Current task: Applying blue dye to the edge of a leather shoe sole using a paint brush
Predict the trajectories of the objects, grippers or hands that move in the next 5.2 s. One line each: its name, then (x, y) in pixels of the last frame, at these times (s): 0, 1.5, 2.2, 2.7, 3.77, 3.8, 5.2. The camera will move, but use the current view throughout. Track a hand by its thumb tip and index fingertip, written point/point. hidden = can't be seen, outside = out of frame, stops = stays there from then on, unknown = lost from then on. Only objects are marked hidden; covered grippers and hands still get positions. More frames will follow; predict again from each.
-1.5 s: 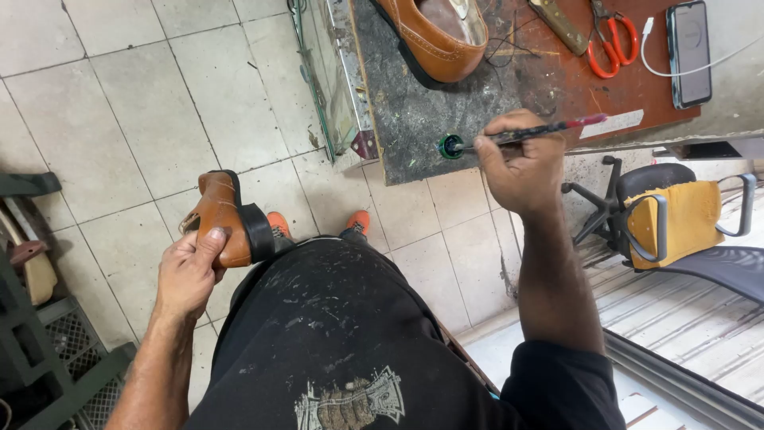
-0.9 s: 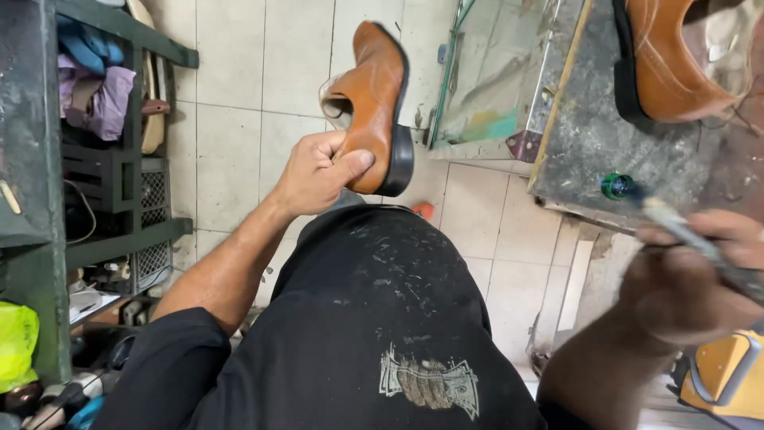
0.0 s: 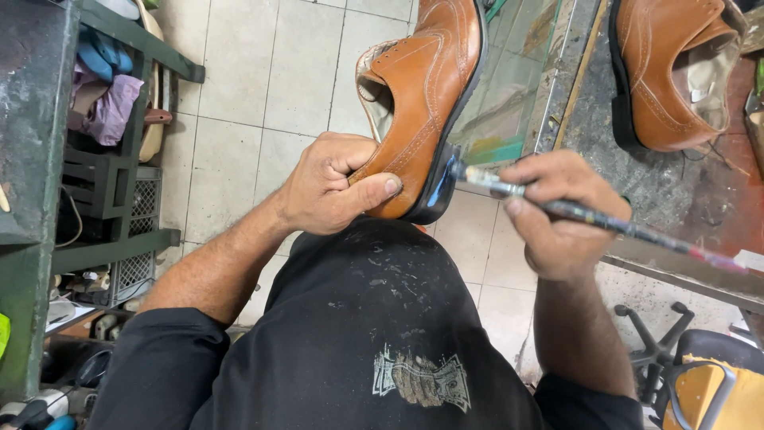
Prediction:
tan leather brogue shoe: (420, 105) (430, 114) (434, 120) (436, 119) (429, 124) (427, 125) (421, 122)
long paint-stained brush: (597, 219) (604, 210) (610, 201) (608, 236) (595, 225) (593, 232) (591, 190)
left hand: (396, 177)/(356, 190) (393, 197)/(347, 199) (389, 201)/(343, 203) (394, 203)/(348, 205) (393, 199)/(348, 206) (392, 197)/(346, 204) (396, 187)/(351, 194)
right hand: (513, 197)/(523, 200) (526, 181)/(536, 191) (535, 168)/(543, 180) (511, 200)/(520, 212) (501, 198)/(511, 208) (502, 201)/(508, 214) (514, 178)/(526, 183)

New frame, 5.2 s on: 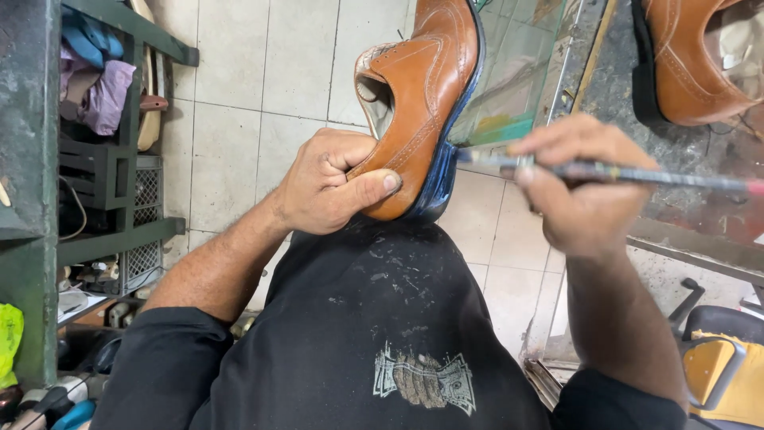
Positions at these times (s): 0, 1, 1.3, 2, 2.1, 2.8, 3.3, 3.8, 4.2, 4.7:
tan leather brogue shoe: (420, 102) (396, 90) (405, 100) (413, 98) (414, 95) (422, 85) (424, 84) (428, 102) (432, 114) (432, 114)
long paint-stained brush: (611, 172) (499, 277) (592, 211) (562, 221) (619, 189) (622, 161) (614, 167) (646, 125) (660, 132) (652, 156)
left hand: (395, 175)/(346, 183) (390, 108)/(368, 139) (399, 109)/(357, 134) (405, 114)/(391, 140) (402, 126)/(356, 142) (395, 160)/(346, 170) (393, 164)/(345, 172) (385, 176)/(335, 185) (379, 196)/(326, 197) (382, 200)/(328, 199)
right hand: (524, 161)/(538, 166) (439, 236)/(440, 242) (505, 159)/(507, 177) (487, 205)/(501, 226) (520, 160)/(532, 165) (536, 152)/(549, 154) (519, 138)/(532, 142) (565, 90)/(574, 102) (573, 105)/(585, 112) (545, 132)/(562, 137)

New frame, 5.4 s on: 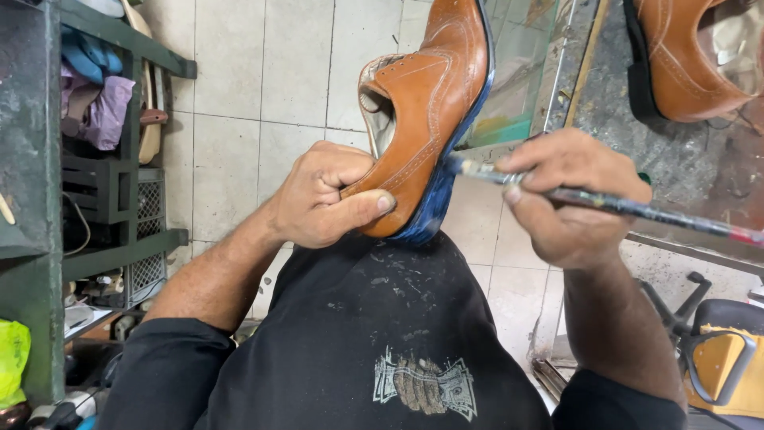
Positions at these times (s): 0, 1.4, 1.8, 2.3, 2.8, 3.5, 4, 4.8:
tan leather brogue shoe: (427, 117) (401, 121) (405, 116) (415, 124) (436, 118) (413, 123) (407, 131) (412, 132)
long paint-stained brush: (606, 202) (570, 212) (586, 201) (625, 227) (680, 136) (614, 202) (517, 220) (591, 199)
left hand: (390, 195)/(341, 202) (403, 118)/(387, 106) (405, 92)/(383, 94) (415, 101)/(386, 103) (443, 82)/(421, 88) (470, 22)/(413, 56) (484, 11)/(435, 38) (488, 20)/(440, 45)
right hand: (514, 183)/(524, 192) (468, 180)/(481, 193) (494, 154)/(509, 174) (487, 197)/(522, 208) (554, 104)/(592, 110) (522, 142)/(544, 157) (467, 171)/(471, 189) (541, 136)/(540, 156)

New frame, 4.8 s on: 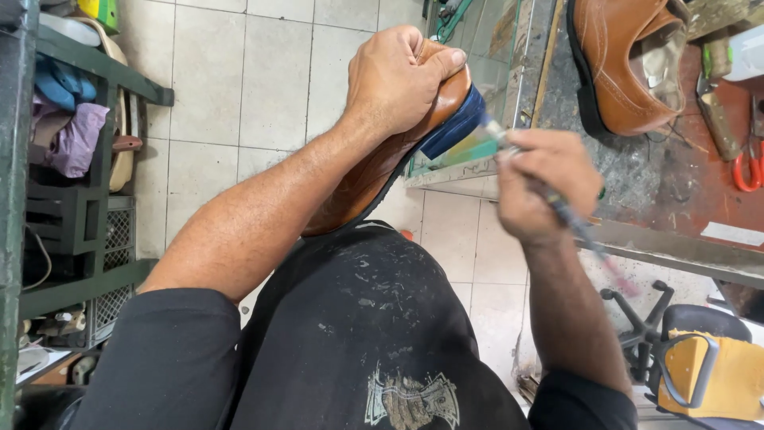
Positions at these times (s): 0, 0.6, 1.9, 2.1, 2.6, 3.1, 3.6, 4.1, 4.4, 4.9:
tan leather brogue shoe: (394, 149) (450, 133) (412, 173) (411, 153) (420, 147) (400, 145) (395, 146) (407, 143) (410, 141) (414, 140)
long paint-stained brush: (555, 203) (651, 171) (552, 286) (558, 251) (590, 186) (531, 255) (540, 225) (547, 232) (537, 235) (529, 240)
left hand: (457, 52)/(417, 73) (453, 109)/(422, 117) (393, 195)/(384, 182) (394, 158)/(386, 147) (421, 137)/(414, 127) (444, 86)/(390, 99) (455, 50)/(439, 77) (481, 47)/(446, 74) (490, 42)/(479, 72) (494, 42)/(490, 57)
right hand: (509, 149)/(509, 167) (576, 131)/(595, 144) (495, 263)/(488, 271) (493, 236)/(497, 250) (506, 162)/(534, 165) (470, 188)/(485, 206) (491, 162)/(492, 182) (482, 183)/(489, 196) (488, 182)/(489, 198) (474, 187)/(479, 205)

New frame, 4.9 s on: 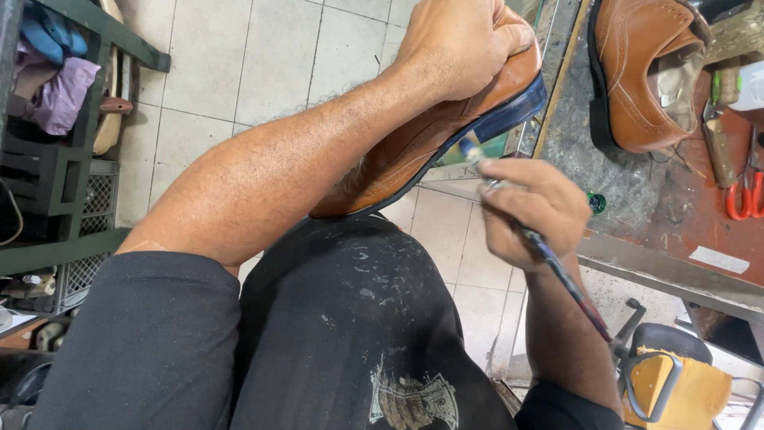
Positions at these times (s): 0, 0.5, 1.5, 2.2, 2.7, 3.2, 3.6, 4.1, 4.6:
tan leather brogue shoe: (427, 129) (430, 131) (433, 138) (447, 140) (458, 141) (451, 129) (455, 111) (439, 139) (438, 133)
long paint-stained brush: (537, 241) (536, 243) (574, 239) (582, 252) (589, 230) (562, 260) (521, 231) (552, 206) (474, 259)
left hand: (524, 35)/(516, 51) (524, 35)/(485, 45) (522, 39)/(486, 51) (527, 50)/(507, 72) (515, 73)/(463, 89) (493, 67)/(454, 79) (441, 94)/(428, 101) (430, 127)/(423, 125) (428, 123)/(417, 128)
right hand: (487, 183)/(490, 201) (479, 193)/(475, 205) (545, 172)/(524, 185) (535, 183)/(519, 211) (537, 186)/(529, 195) (485, 210)/(490, 222) (467, 184)/(473, 198) (502, 159)/(506, 175) (462, 203)/(461, 205)

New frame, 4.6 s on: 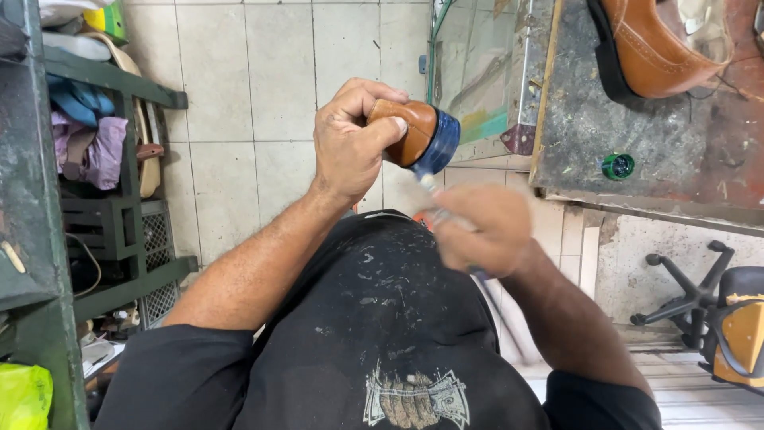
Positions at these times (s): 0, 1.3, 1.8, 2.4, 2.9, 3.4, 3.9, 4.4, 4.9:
tan leather brogue shoe: (412, 134) (388, 145) (381, 164) (410, 183) (415, 189) (413, 186) (411, 152) (409, 155) (400, 159)
long paint-stained brush: (472, 263) (556, 250) (609, 211) (642, 230) (648, 235) (645, 238) (600, 259) (576, 229) (565, 234)
left hand: (399, 126)/(388, 134) (298, 192)/(266, 202) (259, 225)/(226, 230) (269, 227)/(235, 211) (284, 231)/(247, 220) (286, 240)/(257, 234) (357, 168)/(313, 186) (351, 164)/(305, 182) (374, 157)/(335, 182)
right hand: (449, 205)/(448, 206) (496, 193)/(508, 217) (536, 164)/(556, 190) (576, 205)/(575, 225) (571, 209)/(569, 232) (555, 208)/(581, 215) (515, 224)/(539, 227) (501, 203)/(510, 208) (488, 203)/(507, 214)

